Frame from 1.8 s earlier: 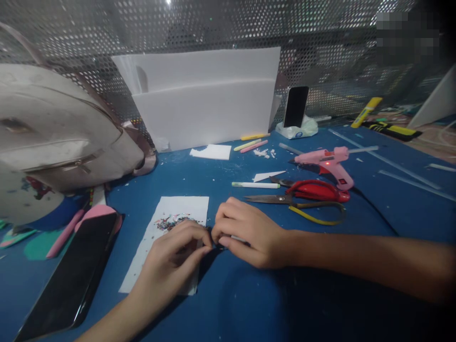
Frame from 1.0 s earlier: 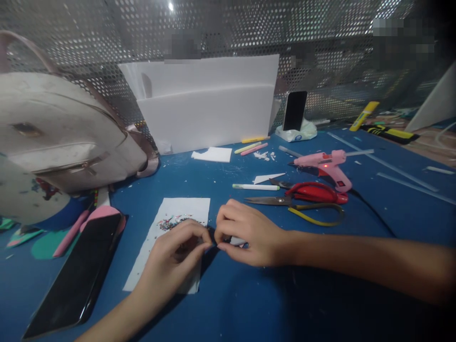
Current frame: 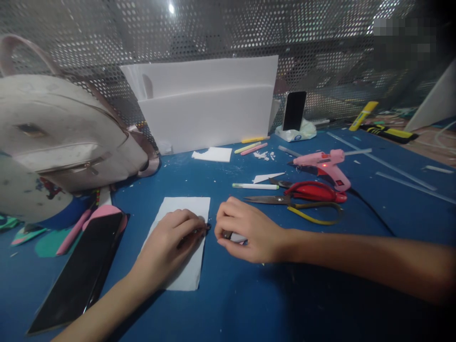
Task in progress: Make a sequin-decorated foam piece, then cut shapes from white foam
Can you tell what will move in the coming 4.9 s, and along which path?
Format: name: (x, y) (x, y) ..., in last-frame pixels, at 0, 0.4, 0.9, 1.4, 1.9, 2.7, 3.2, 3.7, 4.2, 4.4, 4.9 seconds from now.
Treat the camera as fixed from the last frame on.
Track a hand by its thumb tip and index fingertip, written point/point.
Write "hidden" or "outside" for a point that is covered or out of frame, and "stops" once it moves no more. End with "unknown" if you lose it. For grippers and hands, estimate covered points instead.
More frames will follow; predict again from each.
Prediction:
left hand: (202, 231)/(209, 231) (203, 232)/(210, 231) (204, 233)/(214, 222) (202, 231)/(211, 223) (203, 233)/(211, 224) (203, 233)/(210, 228) (202, 231)/(203, 232) (204, 232)/(212, 227) (207, 236)/(211, 233) stops

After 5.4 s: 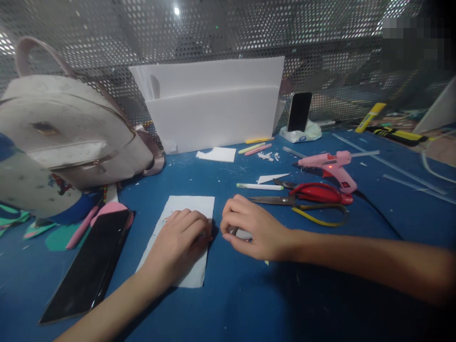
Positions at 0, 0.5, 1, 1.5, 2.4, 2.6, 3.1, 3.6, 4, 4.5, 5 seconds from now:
small foam fish with yellow tail: (243, 235) (243, 236) (242, 240) (241, 244) (241, 245) (241, 245) (241, 245) (242, 241) (242, 237) (240, 238) (239, 240)
left hand: (207, 232)/(209, 237) (213, 236)/(214, 240) (215, 240)/(215, 240) (218, 243)/(215, 242) (219, 244)/(216, 242) (220, 245)/(216, 242) (220, 246)/(216, 241) (215, 243)/(218, 238) (216, 242)/(218, 238) (214, 238)/(218, 235) (209, 234)/(213, 233)
right hand: (228, 236)/(229, 239) (227, 237)/(228, 240) (226, 242)/(227, 243) (226, 247)/(225, 245) (225, 248)/(225, 246) (226, 248)/(225, 247) (225, 247)/(224, 246) (226, 241)/(225, 244) (225, 238)/(224, 240) (222, 245)/(222, 242) (224, 244)/(224, 243)

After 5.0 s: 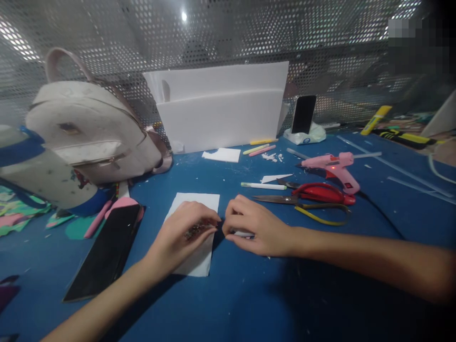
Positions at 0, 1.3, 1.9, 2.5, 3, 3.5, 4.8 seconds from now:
left hand: (214, 227)/(218, 225) (203, 234)/(203, 238) (204, 232)/(203, 237) (208, 229)/(208, 233) (209, 227)/(211, 233) (220, 235)/(220, 235) (223, 239)/(225, 233)

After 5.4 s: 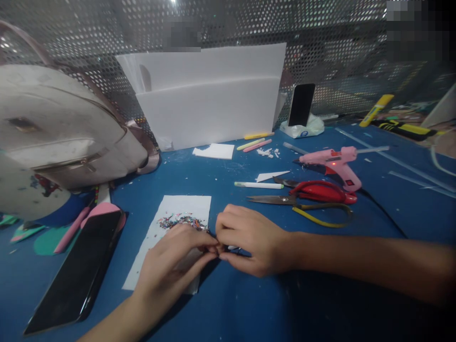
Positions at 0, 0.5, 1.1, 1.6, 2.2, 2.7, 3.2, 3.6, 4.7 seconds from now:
small foam fish with yellow tail: (238, 250) (238, 250) (238, 250) (238, 250) (238, 250) (238, 250) (238, 250) (238, 250) (244, 236)
left hand: (212, 251)/(219, 247) (212, 252)/(221, 250) (211, 253)/(219, 249) (209, 252)/(216, 246) (210, 250)/(216, 243) (211, 252)/(218, 243) (211, 252)/(220, 245) (212, 252)/(221, 246) (212, 241)/(216, 241)
right hand: (222, 256)/(224, 253) (222, 256)/(225, 251) (222, 257)/(225, 251) (223, 256)/(223, 253) (223, 256)/(223, 252) (222, 256)/(224, 252) (221, 257)/(223, 251) (221, 256)/(224, 251) (256, 225)/(251, 224)

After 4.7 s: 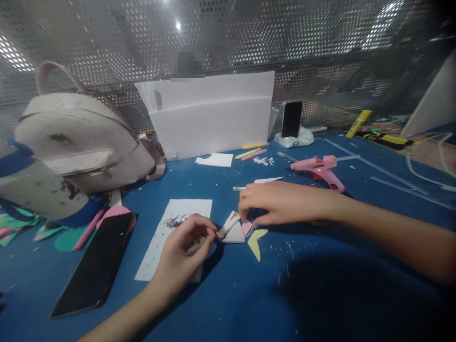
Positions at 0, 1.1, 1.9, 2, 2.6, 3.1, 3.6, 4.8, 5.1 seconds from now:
small foam fish with yellow tail: (240, 231) (239, 238) (240, 235) (238, 237) (234, 241) stops
left hand: (213, 234)/(216, 233) (217, 233)/(216, 231) (226, 239)/(220, 229) (229, 241)/(220, 227) (224, 235)/(214, 224) (224, 234)/(214, 222) (224, 235)/(215, 225) (222, 232)/(221, 238) (220, 231)/(220, 239)
right hand: (251, 221)/(246, 220) (230, 234)/(226, 234) (230, 243)/(229, 240) (229, 241)/(229, 239) (226, 237)/(228, 235) (227, 234)/(227, 234) (226, 233)/(227, 232) (226, 230)/(227, 232) (221, 229)/(224, 231)

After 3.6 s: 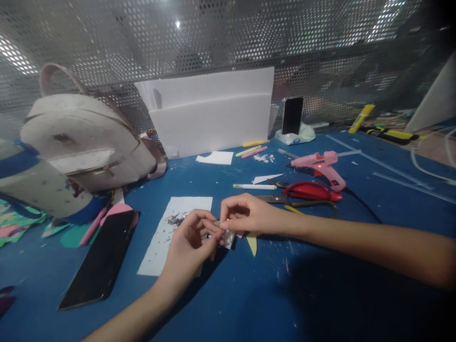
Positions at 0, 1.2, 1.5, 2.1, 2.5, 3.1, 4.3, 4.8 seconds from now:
left hand: (223, 231)/(214, 221) (221, 228)/(220, 234) (219, 227)/(219, 235) (219, 226)/(219, 233) (220, 228)/(220, 235) (222, 229)/(221, 234) stops

